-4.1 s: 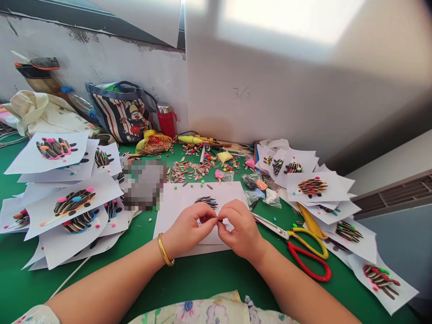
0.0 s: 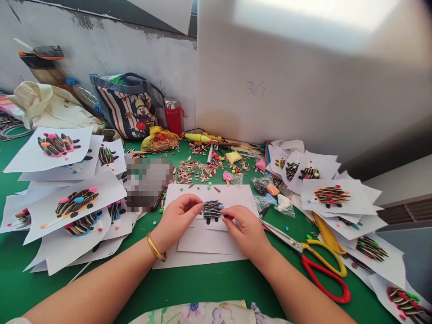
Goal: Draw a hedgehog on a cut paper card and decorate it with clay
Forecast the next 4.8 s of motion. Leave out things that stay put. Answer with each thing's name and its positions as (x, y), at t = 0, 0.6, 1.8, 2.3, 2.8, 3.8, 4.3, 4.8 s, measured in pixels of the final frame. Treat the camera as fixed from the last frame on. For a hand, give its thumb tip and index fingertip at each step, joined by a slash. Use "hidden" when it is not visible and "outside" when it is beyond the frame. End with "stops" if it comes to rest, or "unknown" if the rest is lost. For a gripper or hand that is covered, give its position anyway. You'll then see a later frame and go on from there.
small plastic bag of blue clay: (267, 201) (267, 201) (267, 201) (268, 200) (268, 200) (243, 214) (230, 220) (230, 227)
left hand: (203, 205)/(202, 205) (203, 216)/(203, 218) (208, 215)/(213, 214) (225, 233)/(228, 234) (243, 225)/(243, 229) (235, 214)/(233, 197) (222, 218)/(224, 207) (216, 222)/(224, 215)
right hand: (226, 219)/(220, 214) (213, 219)/(212, 214) (241, 209)/(237, 206) (257, 199)/(252, 200) (276, 198)/(268, 194) (239, 219)/(239, 204) (231, 226)/(227, 218) (228, 232)/(227, 225)

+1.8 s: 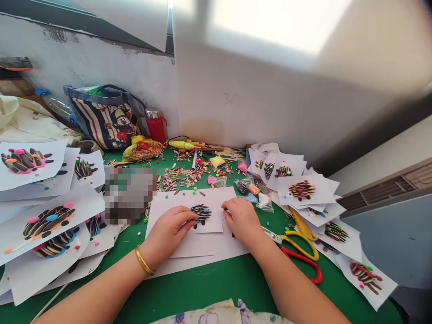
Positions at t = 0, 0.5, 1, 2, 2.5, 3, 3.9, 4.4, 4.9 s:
small plastic bag of blue clay: (250, 199) (251, 200) (251, 201) (226, 216) (214, 223) (214, 229) (212, 234) stops
left hand: (193, 220)/(198, 219) (210, 235)/(213, 237) (227, 227)/(228, 231) (217, 216)/(216, 201) (205, 221)/(208, 211) (199, 225)/(207, 218) (200, 230)/(207, 225) stops
right hand: (226, 211)/(221, 209) (239, 200)/(235, 201) (257, 197)/(250, 194) (222, 220)/(221, 206) (215, 228)/(210, 220) (212, 234)/(211, 227) (209, 242)/(208, 238) stops

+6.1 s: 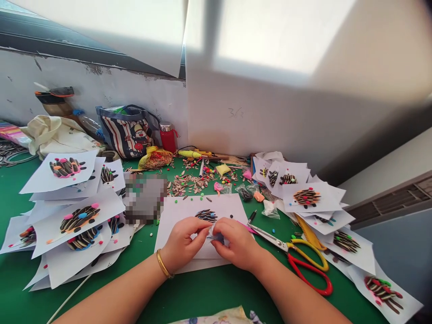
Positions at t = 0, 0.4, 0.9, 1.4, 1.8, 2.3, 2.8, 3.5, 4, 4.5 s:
small plastic bag of blue clay: (216, 236) (216, 236) (216, 235) (215, 231) (215, 229) (215, 229) (216, 227) (216, 224) (256, 205) (256, 205)
right hand: (214, 240)/(215, 238) (215, 241)/(214, 239) (215, 241)/(214, 238) (217, 234)/(214, 230) (214, 235)/(210, 226) (216, 234)/(211, 224) (217, 234)/(212, 224) (223, 226)/(215, 219) (256, 204)/(254, 196) (233, 203)/(229, 200)

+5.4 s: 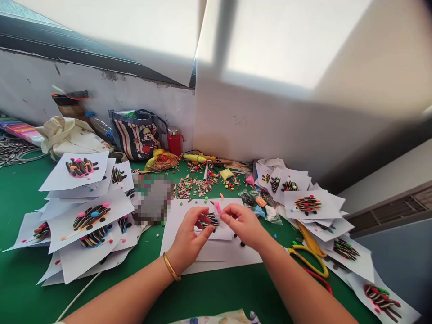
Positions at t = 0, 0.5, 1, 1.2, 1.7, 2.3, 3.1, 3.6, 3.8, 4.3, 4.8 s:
small plastic bag of pink clay: (219, 210) (216, 225) (217, 227) (217, 227) (220, 229) (221, 229) (221, 222) (239, 201) stops
left hand: (211, 226)/(210, 211) (215, 221)/(209, 222) (215, 223)/(211, 223) (213, 221)/(209, 223) (219, 229)/(218, 230) (214, 228)/(215, 236) (217, 222)/(217, 215) (198, 205)/(198, 202) (200, 206)/(200, 204) (201, 211)/(202, 207) (218, 231)/(217, 230)
right hand: (221, 214)/(222, 219) (232, 217)/(222, 228) (225, 228)/(225, 229) (228, 228)/(227, 228) (226, 226)/(228, 232) (223, 231)/(224, 236) (233, 217)/(232, 223) (255, 205)/(246, 200) (256, 210)/(245, 202) (225, 195)/(224, 196) (218, 234)/(218, 233)

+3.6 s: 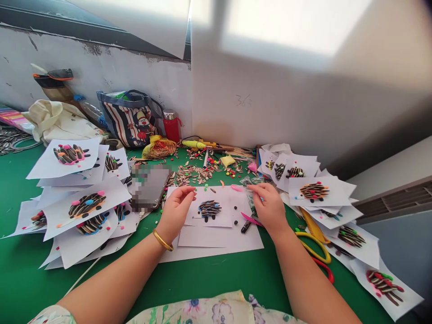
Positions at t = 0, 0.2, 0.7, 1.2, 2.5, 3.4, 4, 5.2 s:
left hand: (195, 192)/(195, 189) (197, 194)/(197, 191) (198, 199)/(200, 195) (216, 219)/(215, 218) (217, 218)/(221, 221) (217, 219)/(213, 221) (212, 208)/(217, 214) (217, 218)/(216, 213)
right hand: (255, 192)/(247, 187) (257, 197)/(246, 189) (225, 182)/(224, 183) (216, 222)/(216, 221) (225, 227)/(217, 216) (224, 227)/(217, 217) (224, 226)/(217, 219) (227, 223)/(220, 218)

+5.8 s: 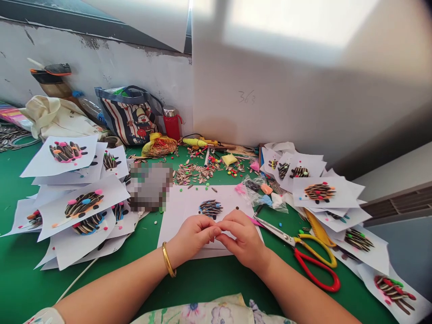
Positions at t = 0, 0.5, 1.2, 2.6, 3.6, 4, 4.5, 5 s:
small plastic bag of pink clay: (242, 191) (242, 191) (242, 191) (242, 191) (242, 191) (242, 191) (240, 188) (209, 203)
left hand: (223, 229)/(216, 240) (199, 205)/(199, 207) (199, 206)/(201, 209) (203, 206)/(204, 208) (198, 199)/(199, 202) (199, 200)/(199, 203) (199, 200)/(200, 203) (216, 222)/(214, 213)
right hand: (218, 234)/(213, 230) (216, 212)/(214, 211) (205, 206)/(203, 206) (237, 223)/(236, 221) (273, 186)/(270, 188) (268, 201)/(265, 196) (251, 197)/(246, 192) (213, 219)/(214, 225)

